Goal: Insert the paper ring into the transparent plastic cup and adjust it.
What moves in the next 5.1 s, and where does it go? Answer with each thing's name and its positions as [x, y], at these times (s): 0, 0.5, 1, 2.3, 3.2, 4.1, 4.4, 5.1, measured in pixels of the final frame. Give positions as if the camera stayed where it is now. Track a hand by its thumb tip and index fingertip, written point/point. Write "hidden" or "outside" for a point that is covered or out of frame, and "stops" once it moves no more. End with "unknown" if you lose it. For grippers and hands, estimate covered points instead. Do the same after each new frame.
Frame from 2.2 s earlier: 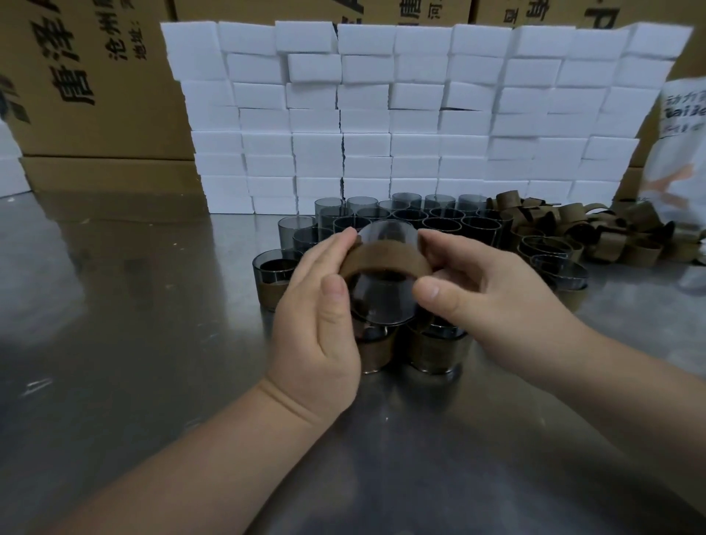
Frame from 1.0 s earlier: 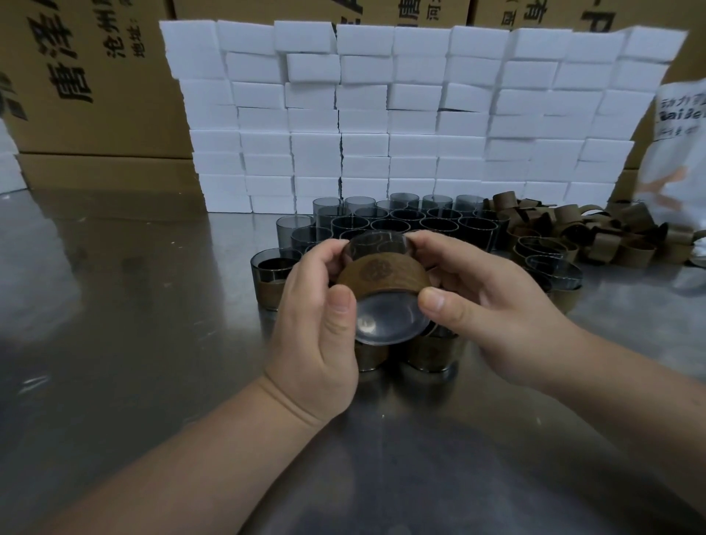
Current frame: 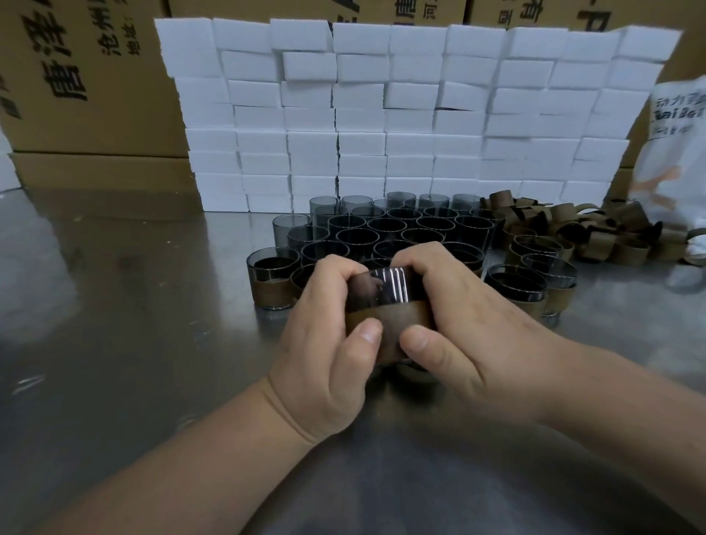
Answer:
smoky transparent cup: [386, 313] [395, 332] [398, 341] [392, 313] [516, 217] [489, 251] stops
brown paper ring: [388, 327] [398, 341] [401, 344] [396, 325] [499, 225] [488, 264] stops
left hand: [377, 305]/[380, 282] [383, 308]/[375, 304] [387, 308]/[379, 315] [375, 289]/[375, 258] [384, 299]/[381, 269] [383, 301]/[383, 293] [383, 301]/[384, 295] [384, 303]/[386, 303]
right hand: [400, 322]/[367, 273] [393, 328]/[394, 303] [400, 314]/[400, 308] [378, 346]/[403, 300] [515, 223]/[510, 221] [597, 209]/[577, 211] [580, 265]/[566, 267] [570, 264]/[551, 246]

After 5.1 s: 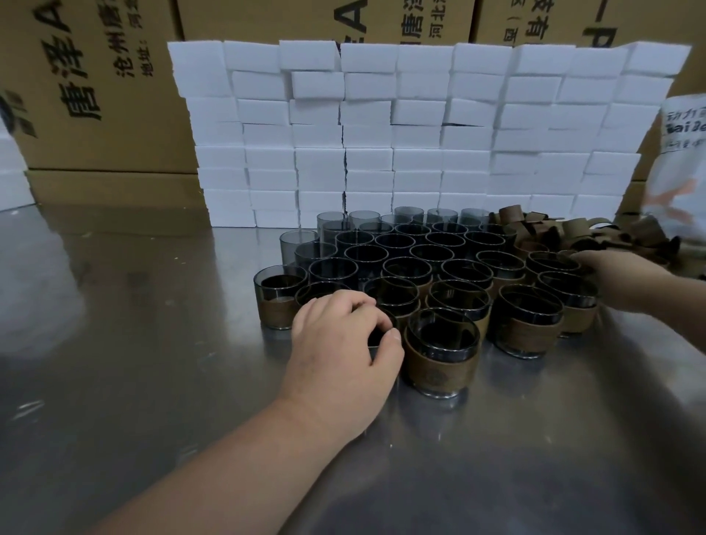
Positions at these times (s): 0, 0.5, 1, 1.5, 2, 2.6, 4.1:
smoky transparent cup: [431, 258] [431, 258] [428, 256] [426, 257] [422, 191] [413, 281] [383, 294]
brown paper ring: hidden [510, 201] [425, 224] [417, 226] [448, 117] [465, 187] [464, 260]
left hand: [395, 326]/[397, 325] [394, 322]/[395, 327] [398, 326]/[397, 328] [397, 322]/[397, 329] [402, 317]/[384, 284] [430, 323]/[372, 255] [408, 316]/[343, 244]
right hand: [586, 281]/[565, 262] [511, 200]/[495, 193] [436, 258]/[443, 270] [435, 254]/[443, 265] [437, 172]/[434, 181] [451, 247]/[427, 264] [488, 223]/[456, 238]

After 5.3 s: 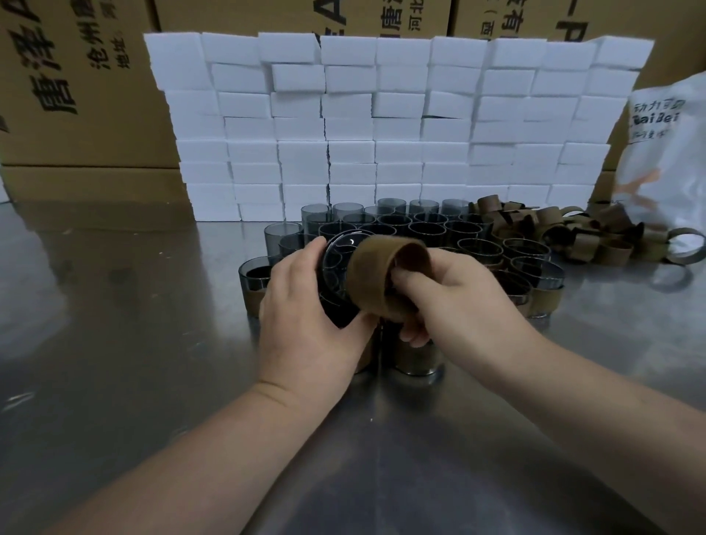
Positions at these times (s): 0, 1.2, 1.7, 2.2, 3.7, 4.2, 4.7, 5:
smoky transparent cup: [347, 274] [365, 266] [370, 257] [366, 260] [367, 268] [362, 275] [361, 283] [363, 287]
brown paper ring: [387, 277] [393, 287] [380, 281] [370, 271] [368, 255] [363, 257] [361, 264] [361, 264]
left hand: [382, 303]/[325, 234] [392, 308]/[342, 222] [387, 301]/[326, 223] [339, 286]/[329, 225] [340, 261]/[333, 232] [319, 257]/[331, 222] [323, 272]/[349, 253] [315, 269]/[342, 248]
right hand: [390, 264]/[389, 291] [408, 270]/[379, 223] [386, 269]/[365, 244] [377, 293]/[363, 269] [380, 282]/[377, 264] [381, 306]/[372, 253] [406, 309]/[363, 246] [388, 302]/[368, 254]

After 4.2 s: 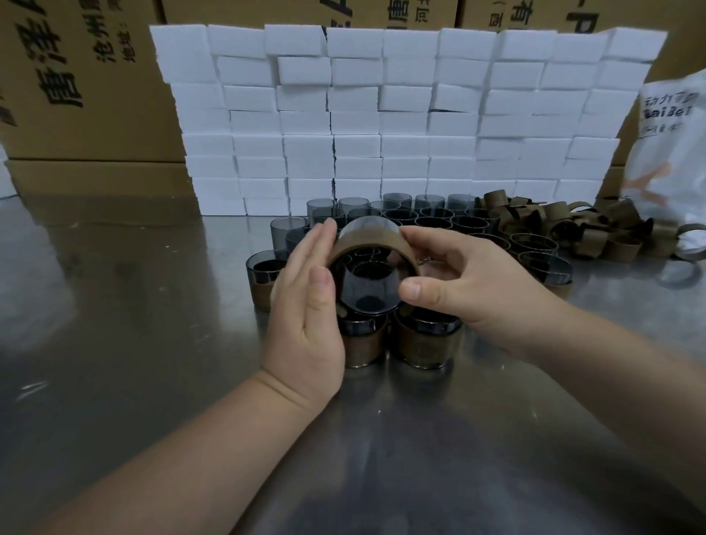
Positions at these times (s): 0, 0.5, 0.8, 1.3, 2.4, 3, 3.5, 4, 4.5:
smoky transparent cup: [372, 267] [370, 275] [372, 280] [382, 278] [371, 299] [373, 305] [376, 308] [376, 304] [390, 281]
brown paper ring: [373, 249] [370, 256] [371, 257] [379, 266] [372, 304] [374, 309] [376, 309] [378, 304] [390, 276]
left hand: [329, 248]/[340, 215] [332, 264]/[357, 246] [325, 261]/[350, 241] [344, 272]/[358, 240] [358, 290]/[359, 277] [355, 293]/[359, 289] [354, 288]/[360, 290] [350, 286]/[363, 269] [385, 281]/[356, 216]
right hand: [391, 298]/[382, 245] [418, 300]/[373, 238] [397, 295]/[377, 247] [406, 268]/[373, 225] [372, 317]/[355, 255] [378, 325]/[356, 262] [378, 321]/[355, 266] [371, 330]/[355, 235] [390, 335]/[397, 203]

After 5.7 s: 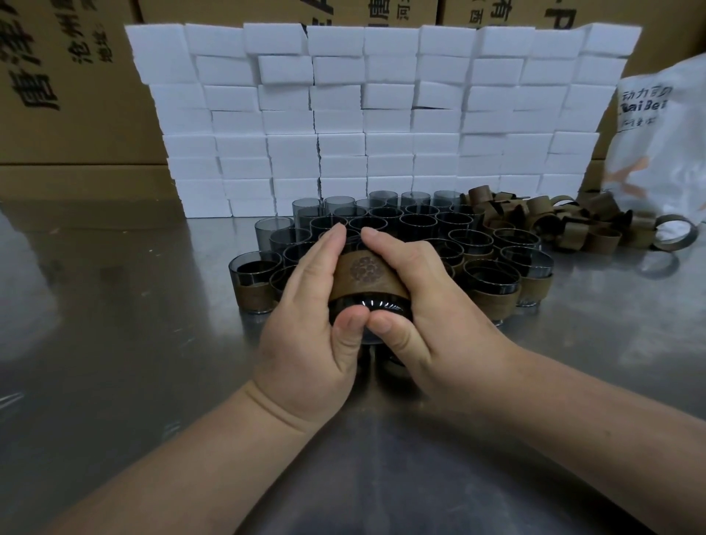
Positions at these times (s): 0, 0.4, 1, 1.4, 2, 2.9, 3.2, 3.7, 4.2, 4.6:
smoky transparent cup: [370, 280] [366, 286] [367, 302] [371, 288] [370, 287] [345, 210] [346, 213] [346, 220] [346, 224] [352, 226]
brown paper ring: [370, 274] [366, 281] [367, 296] [372, 283] [371, 283] [340, 215] [339, 224] [340, 231] [339, 235] [345, 238]
left hand: [367, 280]/[341, 228] [352, 283]/[337, 228] [362, 290]/[350, 245] [360, 281]/[359, 225] [356, 278]/[353, 227] [345, 284]/[337, 273] [290, 274]/[286, 263] [277, 271]/[268, 262] [275, 267]/[259, 254] [265, 268]/[253, 260]
right hand: [380, 327]/[358, 224] [386, 291]/[357, 218] [358, 297]/[347, 260] [386, 302]/[372, 211] [387, 307]/[366, 214] [329, 216]/[355, 212] [339, 218]/[347, 234] [345, 221]/[352, 239] [347, 230]/[360, 248] [351, 235]/[361, 248]

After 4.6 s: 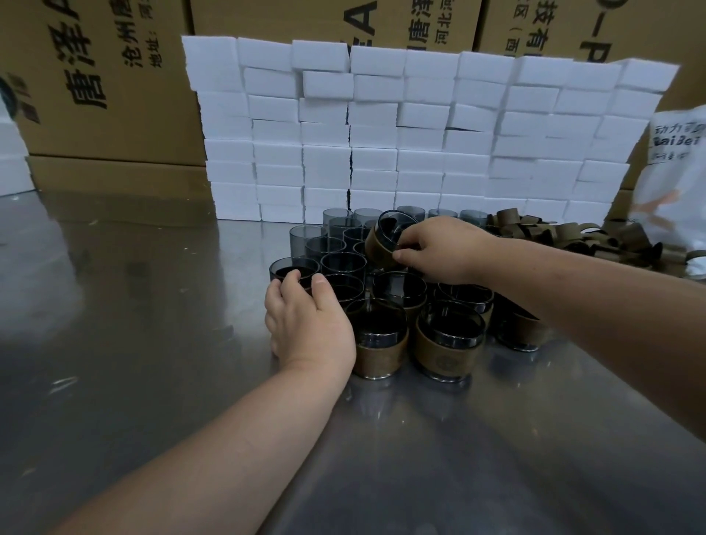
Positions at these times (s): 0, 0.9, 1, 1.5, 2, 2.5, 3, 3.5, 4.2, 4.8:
smoky transparent cup: [389, 239] [397, 248] [398, 247] [408, 251] [415, 261] [441, 266] [453, 266] stops
brown paper ring: [381, 250] [390, 258] [390, 258] [403, 262] [413, 272] [432, 273] [453, 274] stops
left hand: [309, 274]/[293, 266] [312, 278]/[315, 276] [312, 278]/[315, 275] [311, 277]/[312, 274] [312, 277]/[313, 275] [313, 277]/[314, 274] [312, 277]/[319, 268] [314, 277]/[326, 275] [316, 275]/[342, 279] [316, 277]/[343, 289]
right hand: [389, 249]/[397, 262] [400, 258]/[410, 268] [403, 257]/[412, 268] [437, 250]/[413, 260] [445, 257]/[421, 269] [432, 263]/[405, 274] [559, 233]/[544, 233] [584, 294]/[605, 245] [567, 272]/[582, 249] [612, 229]/[603, 225]

